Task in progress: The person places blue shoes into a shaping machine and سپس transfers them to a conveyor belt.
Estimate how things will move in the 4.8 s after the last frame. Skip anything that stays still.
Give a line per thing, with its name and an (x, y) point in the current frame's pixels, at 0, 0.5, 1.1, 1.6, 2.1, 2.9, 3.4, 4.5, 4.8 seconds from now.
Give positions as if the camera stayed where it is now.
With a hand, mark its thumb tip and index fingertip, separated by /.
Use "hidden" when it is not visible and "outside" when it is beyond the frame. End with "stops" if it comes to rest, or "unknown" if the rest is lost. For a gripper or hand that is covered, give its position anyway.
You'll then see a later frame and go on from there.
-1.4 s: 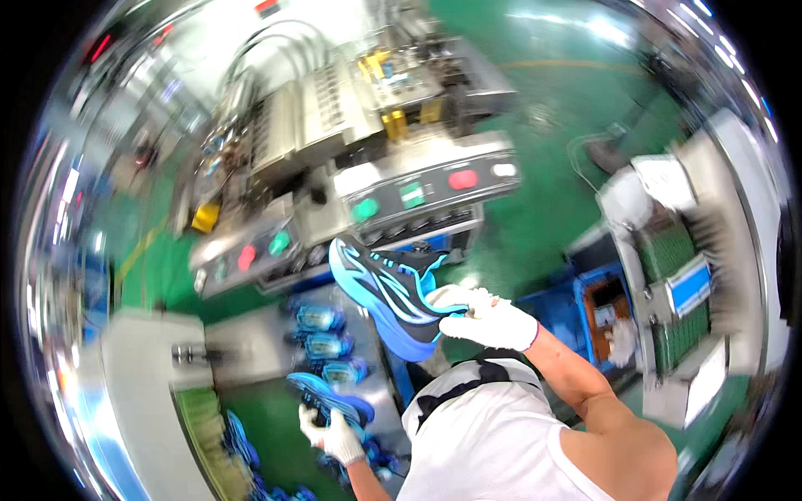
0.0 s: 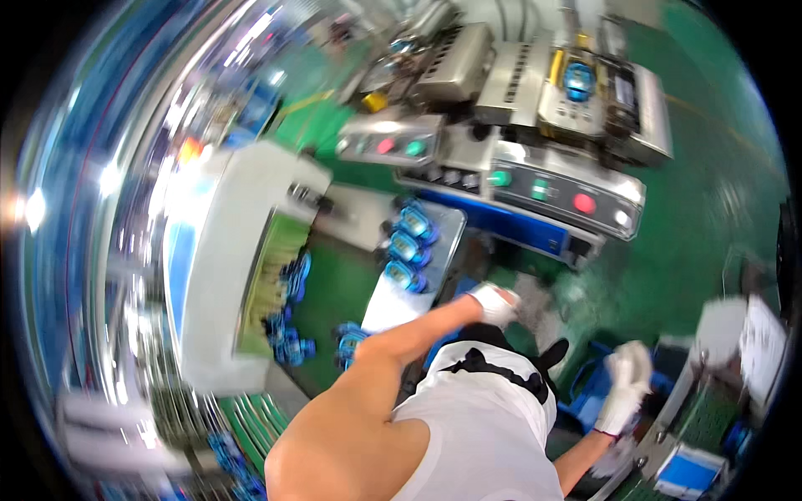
blue and black sneaker: (294, 349) (294, 349) (302, 331) (331, 218) (588, 165) (623, 94) (614, 106) hidden hidden
blue and black sneaker: (578, 79) (578, 79) (578, 79) (578, 79) (578, 79) (554, 76) (403, 267) (307, 367) (298, 338)
blue and black sneaker: (355, 336) (355, 336) (355, 336) (355, 336) (355, 336) (355, 336) (355, 336) (364, 341) (364, 311)
left hand: (512, 318)/(507, 312) (338, 362)/(324, 369) (294, 343)/(305, 345) (351, 212)/(358, 217) (577, 76)/(564, 56) (540, 92)/(524, 77) (414, 288)/(389, 298) (326, 388)/(319, 396) (329, 357)/(322, 365)
right hand: (630, 356)/(639, 348) (513, 277)/(525, 264) (430, 261)/(433, 250) (364, 242)/(377, 220) (588, 223)/(598, 207) (638, 137)/(638, 140) (602, 99)/(614, 100) (372, 351)/(371, 332) (371, 312)/(380, 295)

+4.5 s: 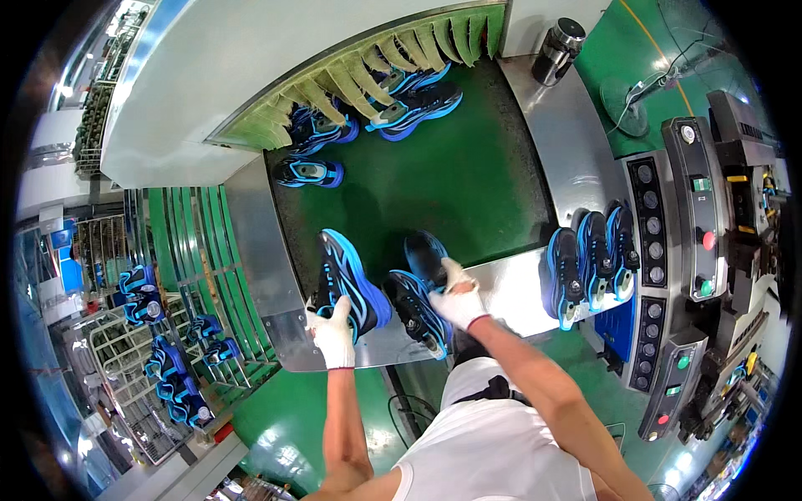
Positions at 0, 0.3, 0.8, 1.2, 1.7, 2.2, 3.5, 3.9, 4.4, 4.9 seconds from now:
blue and black sneaker: (348, 284) (391, 266) outside outside outside hidden hidden outside hidden hidden
blue and black sneaker: (430, 266) (499, 283) (604, 458) outside hidden hidden hidden hidden hidden hidden
blue and black sneaker: (417, 113) (417, 113) hidden hidden hidden (413, 118) (495, 192) (589, 293) (686, 349) (702, 337)
left hand: (340, 301)/(317, 296) (387, 278)/(356, 264) (583, 425)/(610, 399) outside outside (425, 179)/(407, 165) (500, 129)/(499, 152) (687, 269)/(682, 260) (754, 198)/(754, 166) (761, 197)/(759, 160)
right hand: (433, 291)/(445, 260) (509, 301)/(523, 273) (585, 464)/(593, 461) outside outside (599, 403)/(606, 395) (609, 312)/(615, 285) (661, 286)/(664, 260) (708, 390)/(713, 360) (717, 370)/(721, 353)

